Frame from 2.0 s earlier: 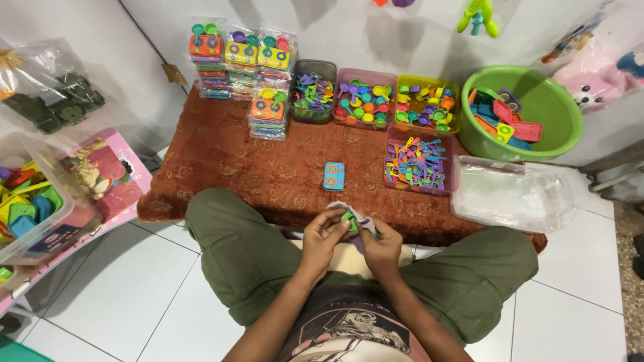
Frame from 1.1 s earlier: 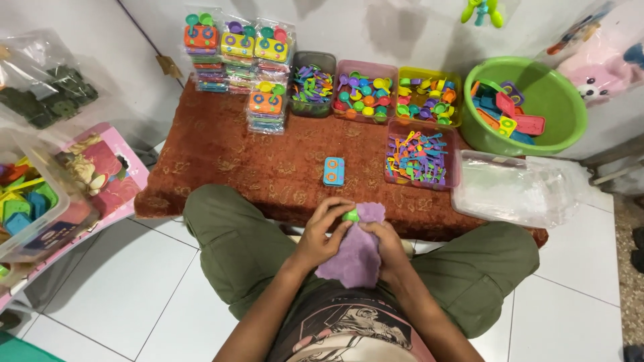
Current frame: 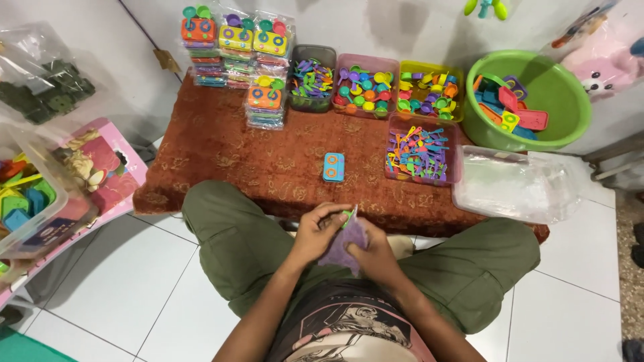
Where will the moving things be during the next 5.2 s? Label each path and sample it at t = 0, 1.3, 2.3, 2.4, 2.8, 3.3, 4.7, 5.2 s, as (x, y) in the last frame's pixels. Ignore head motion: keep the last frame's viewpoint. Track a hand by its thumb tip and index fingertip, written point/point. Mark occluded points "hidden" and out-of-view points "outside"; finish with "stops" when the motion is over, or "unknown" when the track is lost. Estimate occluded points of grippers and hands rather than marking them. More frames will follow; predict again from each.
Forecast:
small green toy pot: (346, 216) (344, 204) (355, 218) (356, 220) (359, 222) (356, 224) (361, 182) (374, 134)
purple and white cloth: (345, 243) (362, 209) (366, 221) (366, 227) (363, 229) (361, 231) (389, 209) (385, 143)
left hand: (346, 217)/(349, 207) (348, 215)/(344, 208) (355, 229)/(356, 221) (359, 231)/(358, 224) (354, 236)/(357, 224) (357, 235)/(355, 228) (361, 191)/(359, 183) (371, 144)/(374, 122)
right hand: (345, 250)/(343, 235) (365, 223)/(355, 235) (347, 224)/(359, 226) (352, 224)/(360, 220) (348, 231)/(359, 226) (343, 236)/(354, 230) (411, 190)/(411, 198) (376, 140)/(380, 131)

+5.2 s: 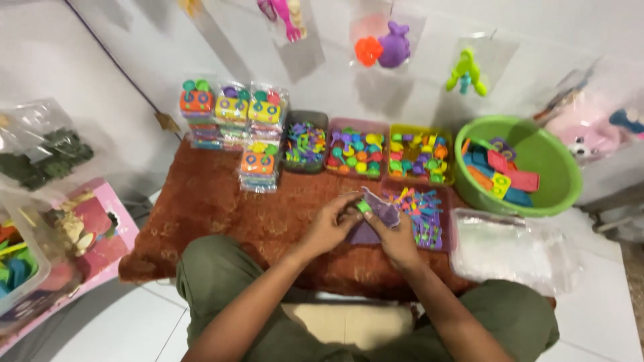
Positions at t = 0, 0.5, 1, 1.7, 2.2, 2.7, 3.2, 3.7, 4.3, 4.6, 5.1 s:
small green toy pot: (363, 207) (355, 199) (343, 204) (338, 208) (340, 210) (345, 206) (329, 219) (327, 220) (336, 224) (340, 220) (347, 213)
purple and white cloth: (374, 217) (369, 208) (347, 217) (346, 213) (345, 222) (350, 227) (338, 219) (337, 216) (344, 212) (344, 211) (387, 214)
left hand: (360, 218)/(363, 196) (354, 200)/(360, 187) (339, 199)/(346, 214) (337, 199)/(340, 209) (337, 205)/(344, 204) (341, 205)/(347, 203) (336, 195)/(335, 216) (335, 188)/(338, 212) (338, 200)/(340, 221) (338, 195)/(343, 215) (353, 217)/(344, 202)
right hand: (365, 213)/(369, 204) (350, 216)/(361, 193) (344, 229)/(346, 209) (347, 235)/(335, 197) (349, 240)/(334, 210) (349, 229)/(351, 195) (344, 232)/(329, 212) (349, 227)/(328, 210) (355, 225)/(339, 218) (352, 219)/(336, 213) (399, 197)/(389, 191)

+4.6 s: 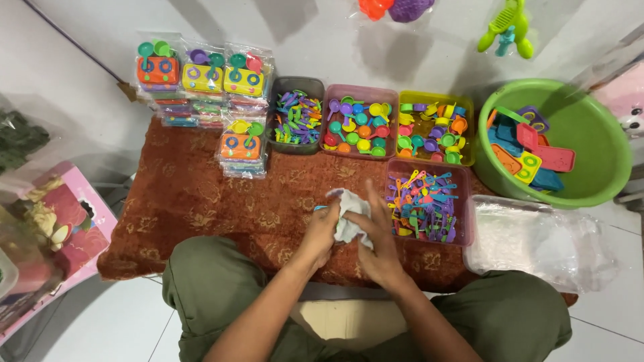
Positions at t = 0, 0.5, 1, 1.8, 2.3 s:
small green toy pot: (346, 219) (353, 207) (360, 216) hidden hidden
purple and white cloth: (351, 217) (403, 214) (399, 210) (352, 210) (345, 210)
left hand: (343, 194)/(350, 218) (360, 213)/(349, 193) (363, 225)/(362, 207) (341, 204)/(345, 207) (335, 210)/(342, 210)
right hand: (360, 227)/(341, 219) (418, 193)/(405, 185) (414, 188)/(414, 185) (380, 144)/(380, 140) (350, 149)/(352, 144)

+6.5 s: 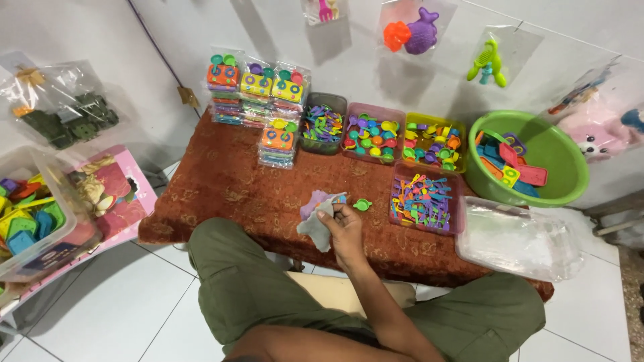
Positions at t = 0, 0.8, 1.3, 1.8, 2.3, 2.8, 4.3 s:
purple and white cloth: (319, 217) (359, 233) (358, 232) (372, 217) (361, 231) (360, 233) (362, 236)
small orange toy pan: hidden hidden (355, 211) (338, 213) (355, 224) (375, 223) (364, 224)
left hand: outside (349, 227)/(349, 214) (349, 229)/(353, 212) (337, 224)/(337, 209) (336, 221)/(342, 217) (343, 224)/(353, 228) (339, 222)/(344, 218)
right hand: (316, 213)/(322, 209) (361, 217)/(363, 219) (364, 215)/(359, 218) (392, 216)/(379, 215) (376, 223)/(377, 213) (373, 226)/(377, 223) (376, 227)/(382, 217)

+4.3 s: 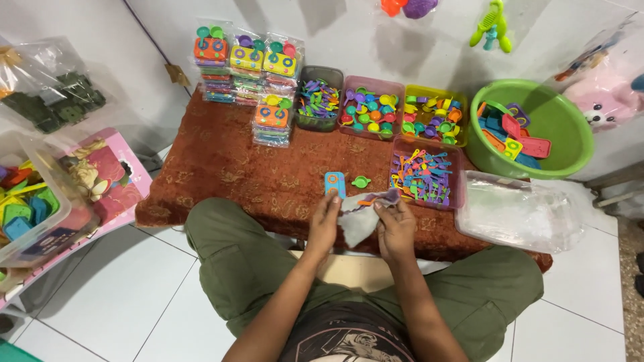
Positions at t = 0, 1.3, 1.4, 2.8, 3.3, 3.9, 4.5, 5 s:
purple and white cloth: (362, 215) (359, 221) (359, 221) (353, 205) (353, 205) (356, 224) (352, 233) (354, 236)
small orange toy pan: (364, 203) (358, 219) hidden hidden hidden (360, 217) hidden hidden
left hand: (339, 201)/(343, 197) (351, 231)/(352, 208) (352, 230)/(352, 210) (346, 217)/(349, 209) (346, 216)/(348, 209) (354, 221)/(354, 216) (352, 222)/(350, 219) (348, 220)/(352, 220)
right hand: (377, 205)/(382, 195) (373, 221)/(372, 206) (371, 221)/(373, 204) (358, 215)/(353, 208) (363, 214)/(353, 211) (367, 224)/(364, 221) (365, 225)/(358, 217) (367, 223)/(360, 215)

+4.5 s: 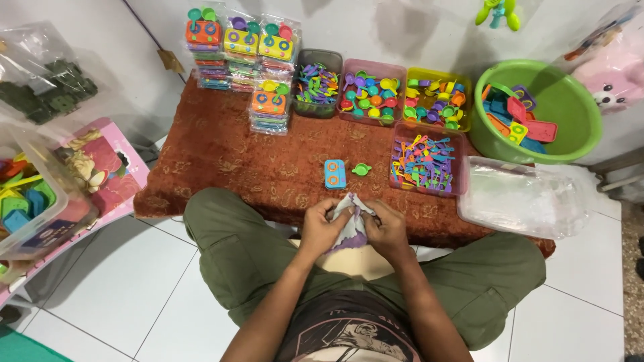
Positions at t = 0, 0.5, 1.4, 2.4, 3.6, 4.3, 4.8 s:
small orange toy pan: hidden hidden hidden hidden hidden (363, 206) (349, 203)
left hand: (352, 211)/(349, 208) (348, 209)/(352, 209) (358, 220)/(359, 216) (357, 215)/(359, 209) (357, 218)/(359, 214) (355, 215)/(354, 216) (343, 213)/(333, 218)
right hand: (364, 214)/(357, 206) (367, 212)/(360, 204) (372, 206)/(368, 199) (367, 213)/(367, 203) (368, 215)/(365, 206) (367, 212)/(365, 205) (356, 211)/(356, 196)

